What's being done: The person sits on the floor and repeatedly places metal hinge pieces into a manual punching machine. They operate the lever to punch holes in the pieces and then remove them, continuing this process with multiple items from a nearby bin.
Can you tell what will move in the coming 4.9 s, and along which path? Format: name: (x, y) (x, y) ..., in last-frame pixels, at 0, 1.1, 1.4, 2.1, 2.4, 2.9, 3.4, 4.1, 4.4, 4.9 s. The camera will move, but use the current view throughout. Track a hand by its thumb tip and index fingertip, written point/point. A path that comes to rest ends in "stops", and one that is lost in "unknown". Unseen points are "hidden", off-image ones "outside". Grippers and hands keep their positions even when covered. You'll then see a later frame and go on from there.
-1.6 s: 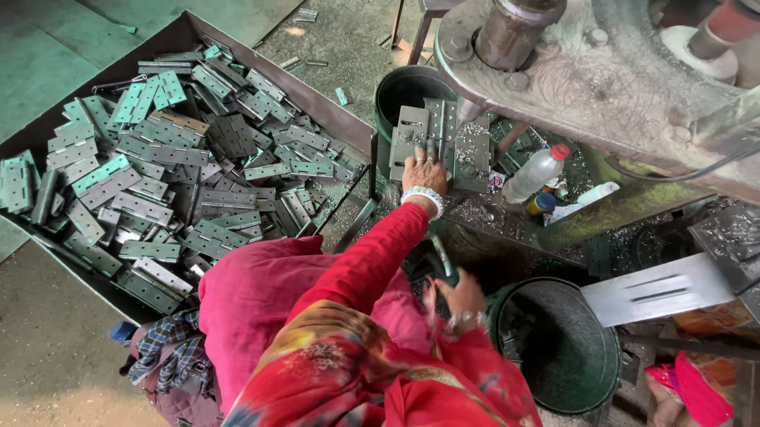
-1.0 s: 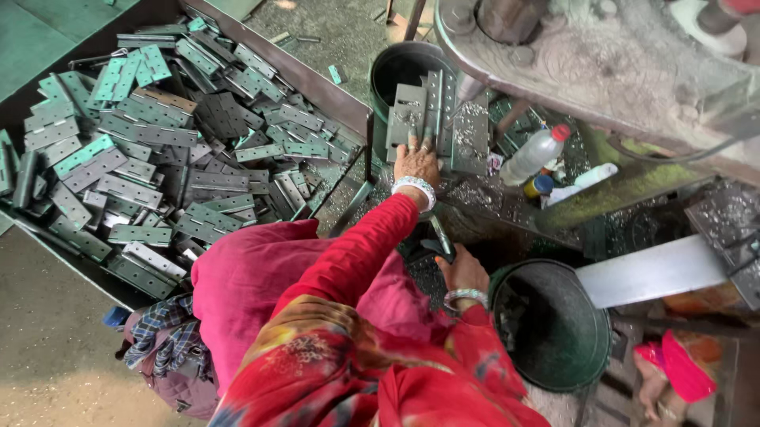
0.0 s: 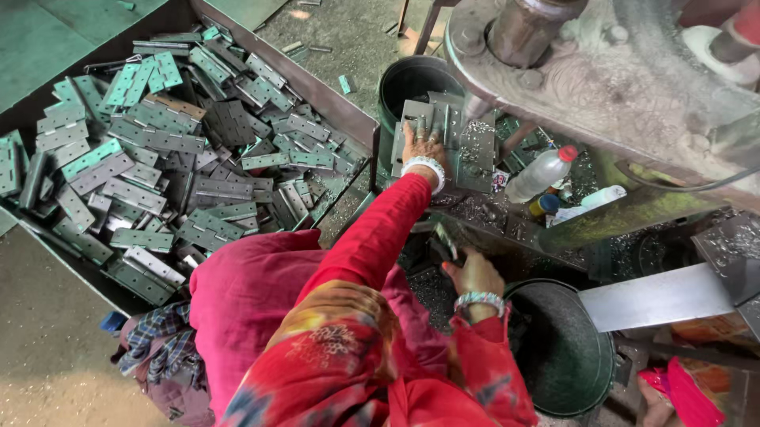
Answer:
steel hinge with holes: (441, 126) (434, 173) (439, 147) (440, 146) (441, 136) (440, 125) (440, 125) (440, 125) (440, 125) (447, 107)
steel hinge with holes: (311, 159) (311, 159) (311, 159) (311, 159) (311, 159) (311, 159) (311, 160) (432, 166) (437, 159) (438, 145)
left hand: (438, 158)/(439, 139) (439, 202)/(435, 178) (449, 170)/(438, 153) (442, 169)/(440, 161) (446, 163)/(443, 140) (407, 164)/(403, 144) (322, 165)/(323, 158) (447, 187)/(444, 169) (451, 182)/(438, 167) (444, 171)/(438, 160)
right hand: (441, 273)/(458, 261) (445, 262)/(461, 251) (444, 265)/(461, 253) (443, 274)/(462, 264) (438, 273)/(457, 264) (438, 274)/(453, 268) (444, 275)/(458, 269) (436, 272)/(457, 262) (451, 258)/(469, 251) (440, 277)/(459, 265)

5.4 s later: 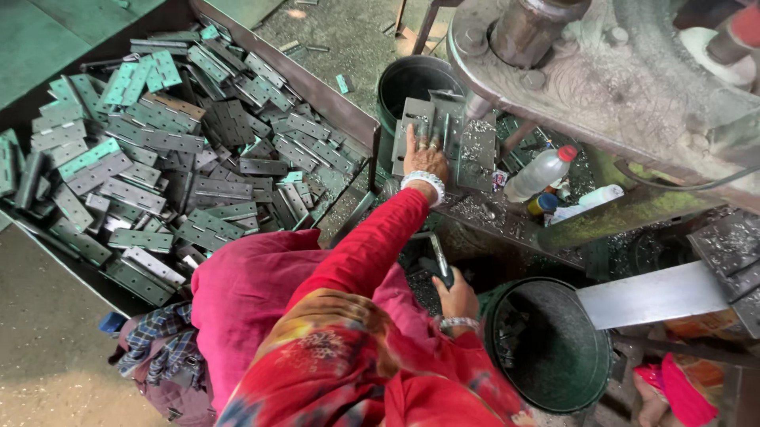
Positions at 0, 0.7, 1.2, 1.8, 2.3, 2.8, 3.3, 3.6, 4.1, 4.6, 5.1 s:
metal crank lever with dark grip: (441, 257) (449, 242) (444, 239) (449, 239) (442, 256) (446, 264) (447, 254) (448, 245) (440, 253) (445, 252) (446, 256)
steel hinge with holes: (442, 132) (440, 125) (427, 164) (428, 169) (436, 156) (442, 161) (441, 142) (438, 134) (439, 129) (446, 118) (442, 125)
left hand: (442, 161)/(441, 149) (437, 148)/(438, 132) (430, 199)/(422, 175) (439, 189)/(429, 177) (441, 182)/(436, 166) (442, 188)/(438, 180) (442, 170)/(438, 169) (440, 166)/(437, 157) (442, 171)/(436, 154) (443, 150)/(439, 135) (341, 162)/(342, 149)
right hand: (437, 275)/(457, 262) (442, 268)/(459, 258) (441, 263)/(458, 253) (444, 261)/(459, 249) (434, 270)/(452, 262) stops

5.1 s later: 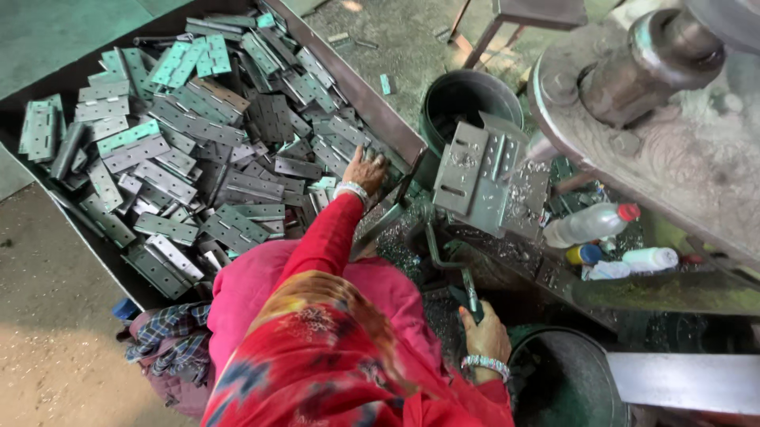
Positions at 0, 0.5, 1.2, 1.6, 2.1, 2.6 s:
metal crank lever with dark grip: (470, 293) (443, 248) (475, 268) (478, 289) (469, 289) (471, 284)
steel hinge with holes: (499, 158) (499, 158) (499, 158) (499, 158) (496, 156) (508, 142)
steel hinge with holes: (378, 157) (386, 178) (477, 198) (477, 197) (479, 191) (492, 176)
left hand: (380, 174)/(383, 160) (383, 188)/(383, 180) (470, 209)/(470, 191) (474, 228)/(468, 215) (481, 216)/(477, 204) (483, 209)/(483, 194)
right hand: (456, 309)/(471, 304) (437, 274)/(461, 252) (478, 266)/(512, 246) (462, 317)/(491, 300) (459, 322)/(479, 314) (459, 317)/(483, 310)

